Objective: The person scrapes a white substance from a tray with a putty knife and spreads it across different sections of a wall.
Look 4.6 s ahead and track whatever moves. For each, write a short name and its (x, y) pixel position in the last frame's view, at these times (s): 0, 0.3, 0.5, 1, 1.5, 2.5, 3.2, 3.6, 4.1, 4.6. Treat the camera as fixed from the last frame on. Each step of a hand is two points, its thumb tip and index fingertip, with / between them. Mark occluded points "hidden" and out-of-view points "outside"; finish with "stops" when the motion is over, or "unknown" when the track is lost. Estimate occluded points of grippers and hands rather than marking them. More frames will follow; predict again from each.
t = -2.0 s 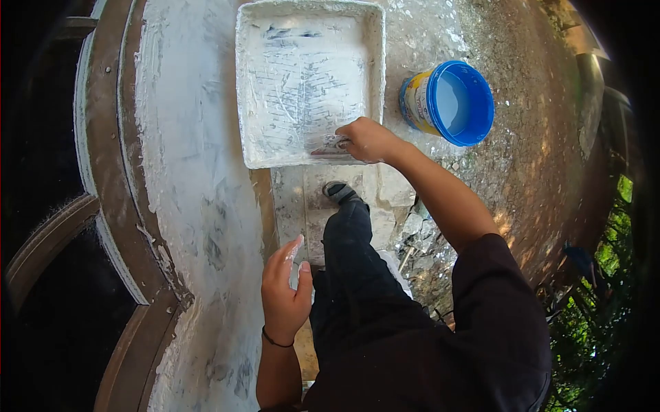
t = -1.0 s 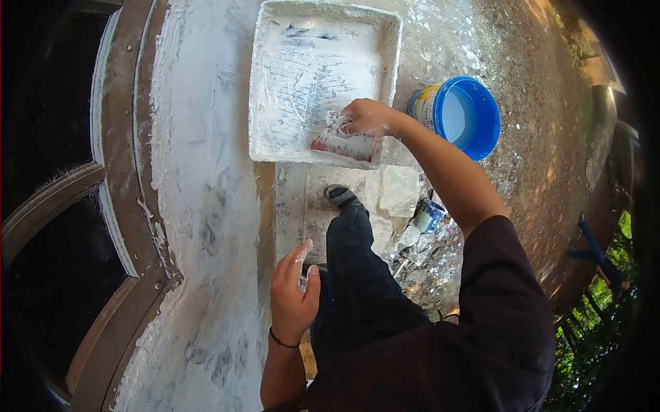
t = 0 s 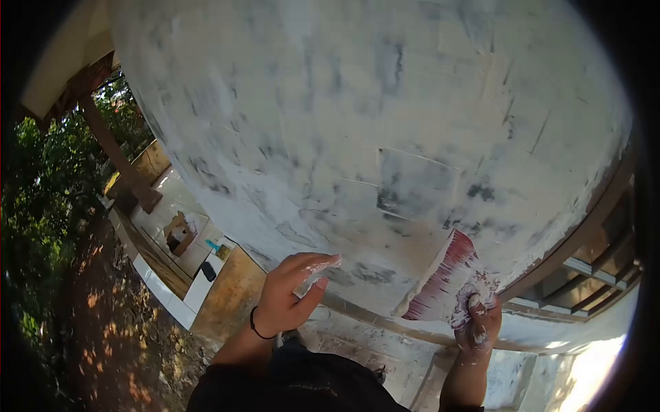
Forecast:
red putty knife: (451, 283) (219, 152) (132, 130) (121, 129) (158, 133) (141, 126) (157, 160) (129, 111) (172, 162) (129, 140)
left hand: (322, 280)/(333, 258) (152, 211)/(150, 196) (125, 183)/(122, 172) (134, 177)/(134, 170) (148, 176)/(148, 168) (137, 190)/(138, 183) (130, 193)/(128, 183) (129, 190)/(130, 182) (131, 193)/(132, 185) (131, 196)/(132, 189)
right hand: (473, 302)/(473, 277) (217, 162)/(237, 134) (128, 132)/(137, 123) (122, 127)/(121, 126) (161, 144)/(158, 141) (137, 120)/(140, 116) (159, 173)/(158, 168) (125, 108)/(128, 104) (173, 178)/(171, 173) (132, 144)/(128, 142)

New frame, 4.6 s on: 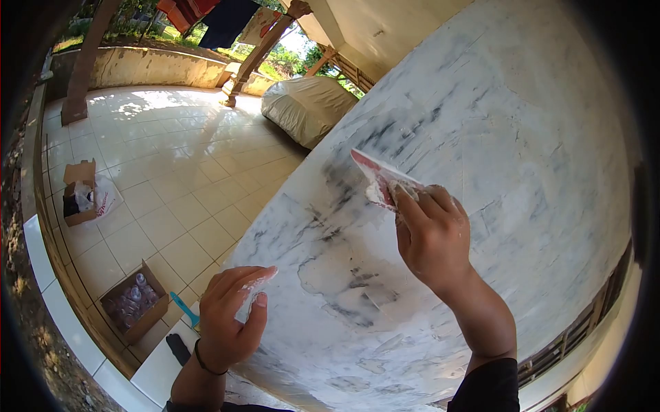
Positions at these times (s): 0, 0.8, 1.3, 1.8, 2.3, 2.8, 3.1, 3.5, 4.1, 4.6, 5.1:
red putty knife: (386, 180) (409, 143) (297, 267) (289, 273) (301, 248) (281, 277) (310, 238) (353, 222) (312, 259) (310, 277) (316, 248)
left hand: (255, 295)/(266, 273) (287, 298)/(298, 280) (268, 308)/(276, 284) (236, 300)/(242, 284) (236, 291)/(240, 275) (213, 292)/(219, 279) (210, 290)/(216, 277) (218, 294)/(226, 281) (222, 305)/(230, 292) (228, 304)/(237, 293) (219, 306)/(225, 293)
right hand: (403, 213)/(396, 190) (415, 180)/(413, 151) (283, 295)/(280, 276) (311, 288)/(299, 277) (308, 281)/(300, 265) (298, 286)/(293, 275) (332, 247)/(336, 242) (369, 231)/(377, 229) (327, 290)/(316, 271) (331, 306)/(318, 289) (327, 284)/(316, 268)

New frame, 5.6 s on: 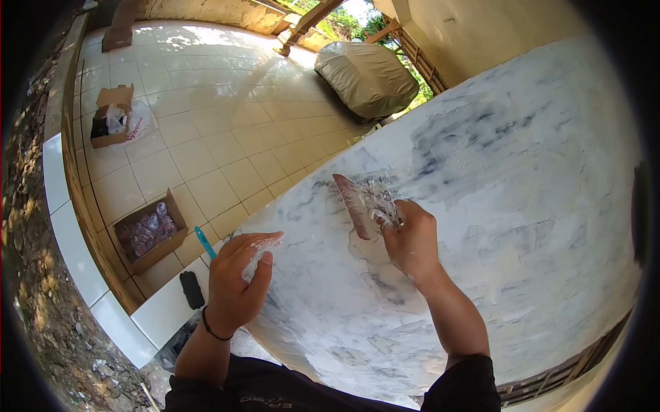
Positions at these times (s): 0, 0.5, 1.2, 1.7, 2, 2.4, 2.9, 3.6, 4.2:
red putty knife: (366, 205) (433, 198) (366, 209) (309, 266) (365, 295) (414, 273) (413, 264) (408, 290) (401, 271)
left hand: (265, 255)/(276, 240) (282, 253)/(294, 238) (284, 251)/(296, 237) (269, 256)/(281, 239) (295, 256)/(307, 241) (341, 270)/(352, 257) (351, 275)/(360, 264) (359, 275)/(368, 264) (399, 280)/(408, 271)
right hand: (383, 222)/(386, 208) (449, 214)/(458, 213) (348, 233)/(351, 217) (315, 280)/(313, 267) (379, 312)/(374, 297) (412, 307)/(411, 290) (408, 301)/(410, 283) (410, 309)/(413, 300) (403, 286)/(406, 283)

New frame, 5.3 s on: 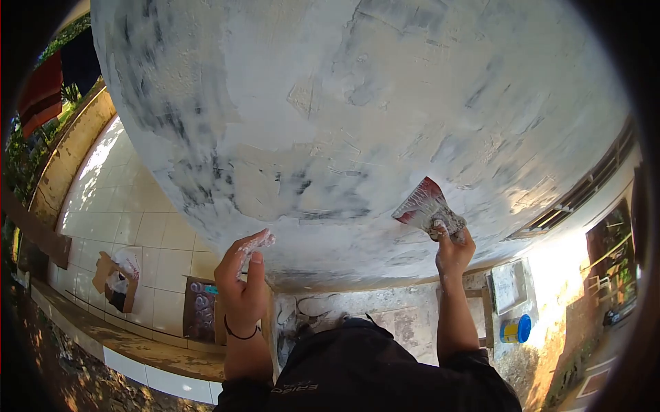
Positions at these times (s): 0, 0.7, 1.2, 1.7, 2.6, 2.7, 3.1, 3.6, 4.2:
red putty knife: (428, 209) (367, 215) (524, 260) (533, 307) (521, 283) (516, 285) (503, 297) stops
left hand: (257, 253)/(264, 236) (271, 288)/(275, 267) (484, 263)/(481, 251) (540, 282)/(540, 281) (536, 275)/(534, 274) (537, 275)/(536, 274) (537, 272)/(535, 272) (534, 269)/(532, 268) (531, 267)/(528, 266)
right hand: (439, 224)/(444, 217) (382, 231)/(388, 223) (527, 269)/(527, 264) (533, 314)/(534, 313) (522, 290)/(521, 286) (516, 292)/(515, 288) (502, 300)/(501, 295) (501, 301)/(500, 297) (506, 299)/(503, 297)

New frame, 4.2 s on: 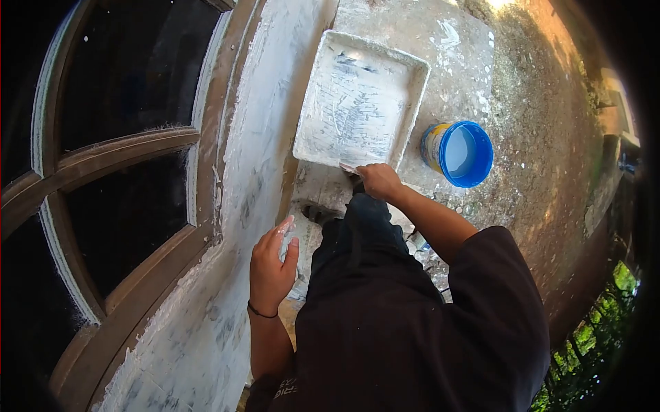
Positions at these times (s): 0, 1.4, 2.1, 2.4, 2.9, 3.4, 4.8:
red putty knife: (352, 170) (361, 166) (295, 366) (272, 407) outside outside hidden
left hand: (295, 239)/(292, 221) (338, 274)/(330, 252) (338, 392)/(328, 387) (338, 400)/(331, 396) (307, 400)/(302, 394) outside unknown
right hand: (367, 179)/(360, 173) (377, 154)/(364, 148) (306, 370)/(287, 365) outside/(263, 408) outside outside unknown

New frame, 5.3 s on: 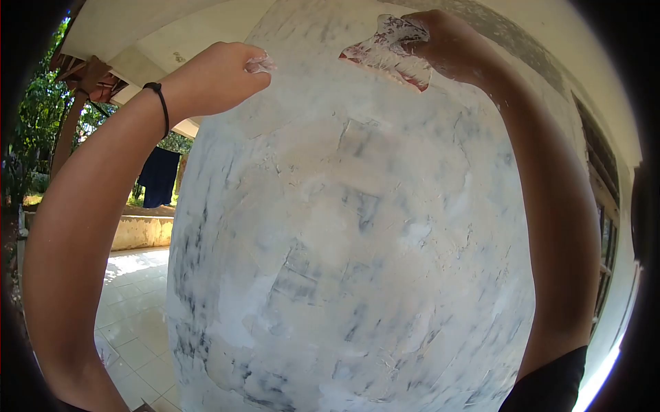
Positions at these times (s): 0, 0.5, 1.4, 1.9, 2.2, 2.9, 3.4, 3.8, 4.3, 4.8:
red putty knife: (389, 54) (329, 64) (317, 81) (336, 72) (320, 117) (354, 70) (398, 42) (302, 98) (396, 87) (387, 40)
left hand: (262, 76)/(263, 66) (248, 91)/(248, 87) (235, 85)/(242, 85) (230, 99)/(238, 98) (227, 107)/(236, 104) (223, 129)/(230, 130) (232, 138)/(240, 139) (179, 110)/(193, 107) (206, 102)/(219, 104) (173, 131)/(182, 133)
right hand: (409, 52)/(403, 33) (351, 69)/(338, 62) (345, 93)/(331, 87) (359, 83)/(350, 77) (339, 136)/(333, 134) (373, 64)/(367, 54) (405, 37)/(408, 32) (261, 105)/(262, 107) (414, 82)/(422, 90) (394, 50)/(395, 50)

